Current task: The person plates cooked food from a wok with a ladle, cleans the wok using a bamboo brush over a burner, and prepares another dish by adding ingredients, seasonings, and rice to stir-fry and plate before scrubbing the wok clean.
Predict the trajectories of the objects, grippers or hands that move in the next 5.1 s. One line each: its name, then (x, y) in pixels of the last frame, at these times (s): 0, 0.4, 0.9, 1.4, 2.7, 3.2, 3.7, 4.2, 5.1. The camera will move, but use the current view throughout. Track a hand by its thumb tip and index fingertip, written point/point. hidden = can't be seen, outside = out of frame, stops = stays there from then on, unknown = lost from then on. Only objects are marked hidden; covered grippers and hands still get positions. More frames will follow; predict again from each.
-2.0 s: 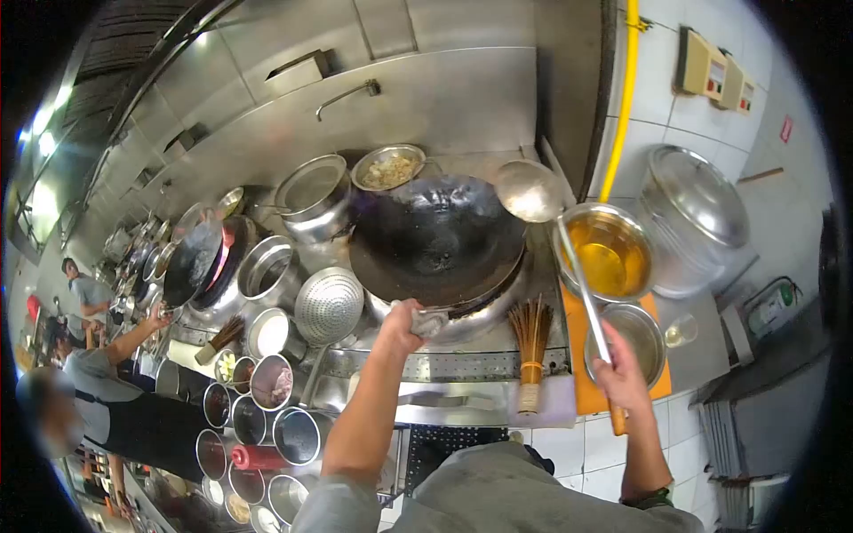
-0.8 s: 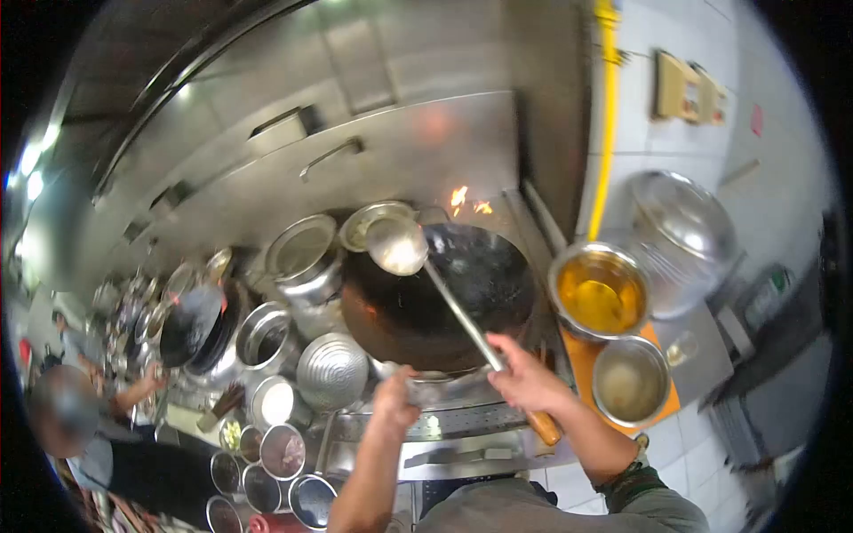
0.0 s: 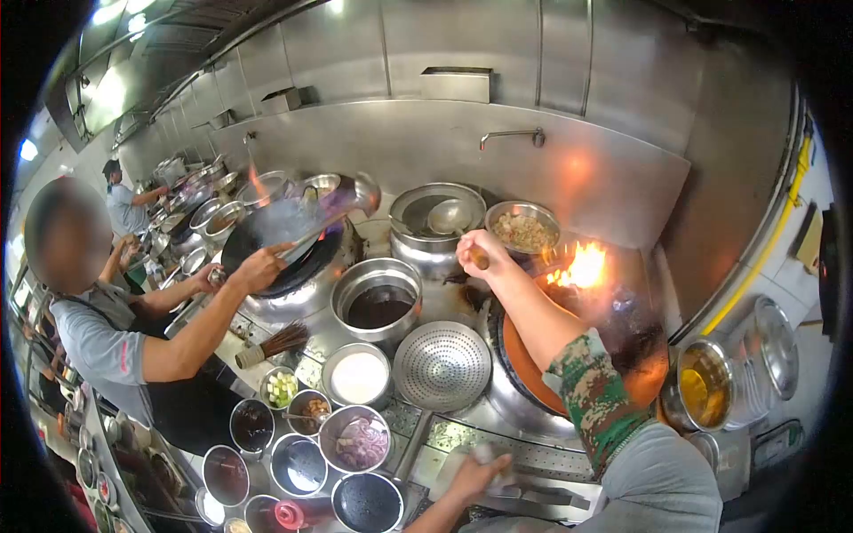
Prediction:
large black wok: (593, 326) (593, 326) (593, 326) (603, 349) (587, 337) (587, 337) (587, 337) (587, 337) (604, 306)
long steel ladle with wooden grip: (462, 233) (556, 268) (674, 359) (715, 369) stops
bamboo wok brush: (648, 447) (648, 447) (648, 447) (648, 447) (601, 353) (588, 330) (598, 384) (638, 326) (750, 327)
gray cloth: (489, 466) (461, 462) (470, 471) stops
left hand: (509, 453)/(503, 451) (486, 467)/(453, 449) (629, 425)/(622, 412) (631, 426)/(619, 424) (551, 509)/(549, 490) (583, 504)/(586, 485) (558, 504)/(557, 491) (600, 468)/(600, 451) (638, 383)/(614, 383)
right hand: (464, 237)/(468, 238) (597, 281)/(605, 280) (706, 399)/(699, 387) (728, 425)/(734, 398) (631, 364)/(624, 358) (622, 348)/(617, 341) (632, 405)/(619, 384) (659, 349)/(648, 337) (767, 383)/(770, 354)

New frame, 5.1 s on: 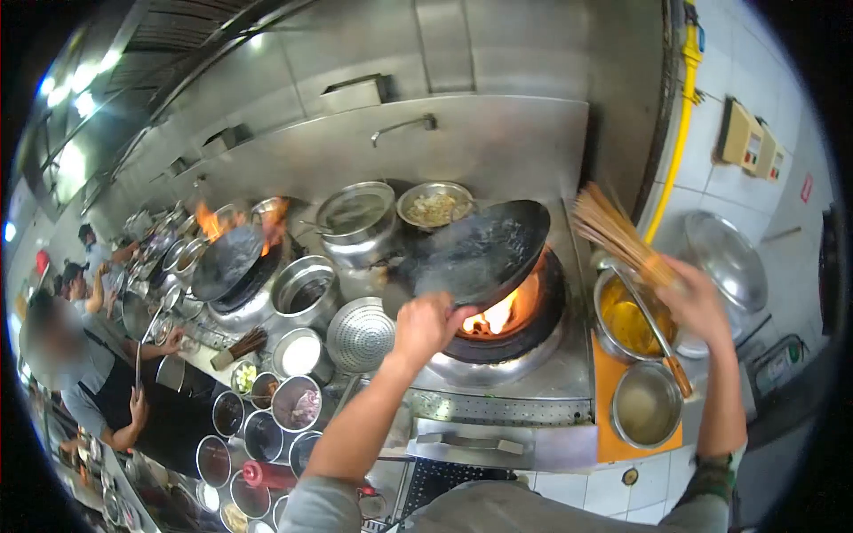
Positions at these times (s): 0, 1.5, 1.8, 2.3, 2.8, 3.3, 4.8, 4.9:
large black wok: (477, 256) (492, 297) stops
bamboo wok brush: (626, 240) (463, 326) (541, 235) (543, 238) (558, 240) (542, 239) (591, 211) (609, 244)
left hand: (473, 314)/(444, 316) (511, 411)/(503, 388) (482, 449)/(473, 425) (450, 503)/(439, 490) (443, 520)/(432, 509) (428, 484)/(421, 473) (449, 469)/(445, 459) (456, 478)/(452, 468)
right hand: (664, 297)/(665, 263) (500, 343)/(492, 321) (540, 267)/(548, 254) (554, 277)/(552, 258) (558, 269)/(561, 250) (542, 274)/(547, 260) (600, 250)/(608, 233) (612, 301)/(620, 277)

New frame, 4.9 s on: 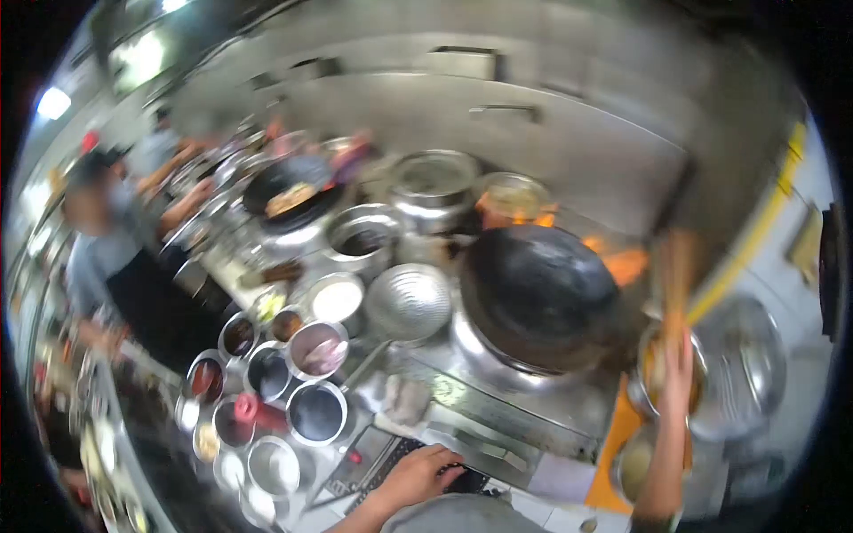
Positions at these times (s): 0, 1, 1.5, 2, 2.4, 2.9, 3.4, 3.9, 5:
small metal seasoning spoon: (242, 489) (242, 489) (242, 489) (242, 489) (242, 489) (242, 489) (242, 489) (242, 489) (182, 418)
right hand: (664, 349)/(676, 329) outside unknown

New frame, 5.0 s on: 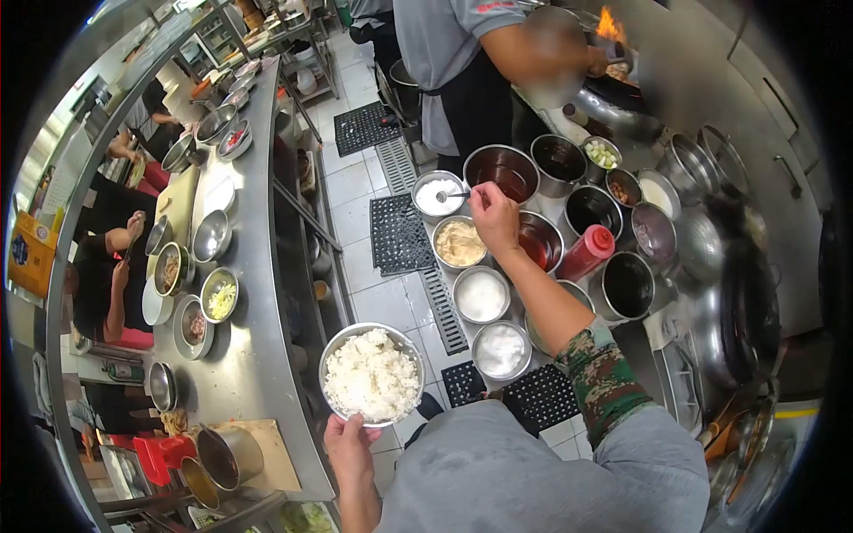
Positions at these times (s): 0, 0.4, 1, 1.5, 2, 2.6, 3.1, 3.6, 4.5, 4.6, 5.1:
steel bowl of white rice: (372, 374) (365, 381) (382, 334) (399, 335) (390, 352) (416, 344) (422, 348) (488, 368) (734, 261) (728, 248) (721, 235)
small metal seasoning spoon: (456, 196) (449, 195) (455, 230) (478, 251) (498, 246) (500, 293) (497, 296) hidden hidden hidden hidden
left hand: (356, 415)/(356, 415) (354, 424)/(353, 423) (372, 370)/(371, 370) (381, 370)/(381, 373) (373, 385)/(372, 390) (393, 376)/(390, 382) (401, 381)/(399, 387) (442, 406)/(441, 402) (714, 266)/(711, 263) (712, 251)/(709, 250) (735, 268)/(726, 260)
right hand: (475, 193)/(478, 192) (473, 192)/(474, 196) (517, 221)/(513, 223) (505, 254)/(506, 252) (536, 245)/(532, 246) (534, 297)/(532, 301) (564, 288)/(559, 292) (540, 328)/(547, 316) (727, 415)/(741, 414) (731, 420)/(736, 417) unknown

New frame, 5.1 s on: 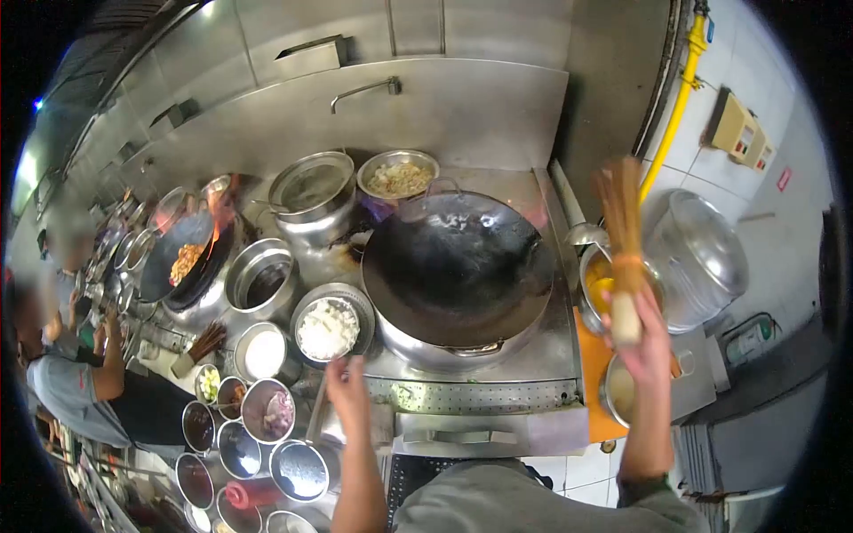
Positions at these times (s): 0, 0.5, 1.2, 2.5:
bamboo wok brush: (624, 247) (512, 251) (442, 263) (496, 205)
left hand: (355, 359)/(344, 358) (481, 351)/(468, 354) (486, 349)/(472, 352) (482, 346)/(472, 347)
right hand: (643, 293)/(630, 271) (529, 273)/(528, 253) (469, 286)/(464, 267) (515, 243)/(520, 229)

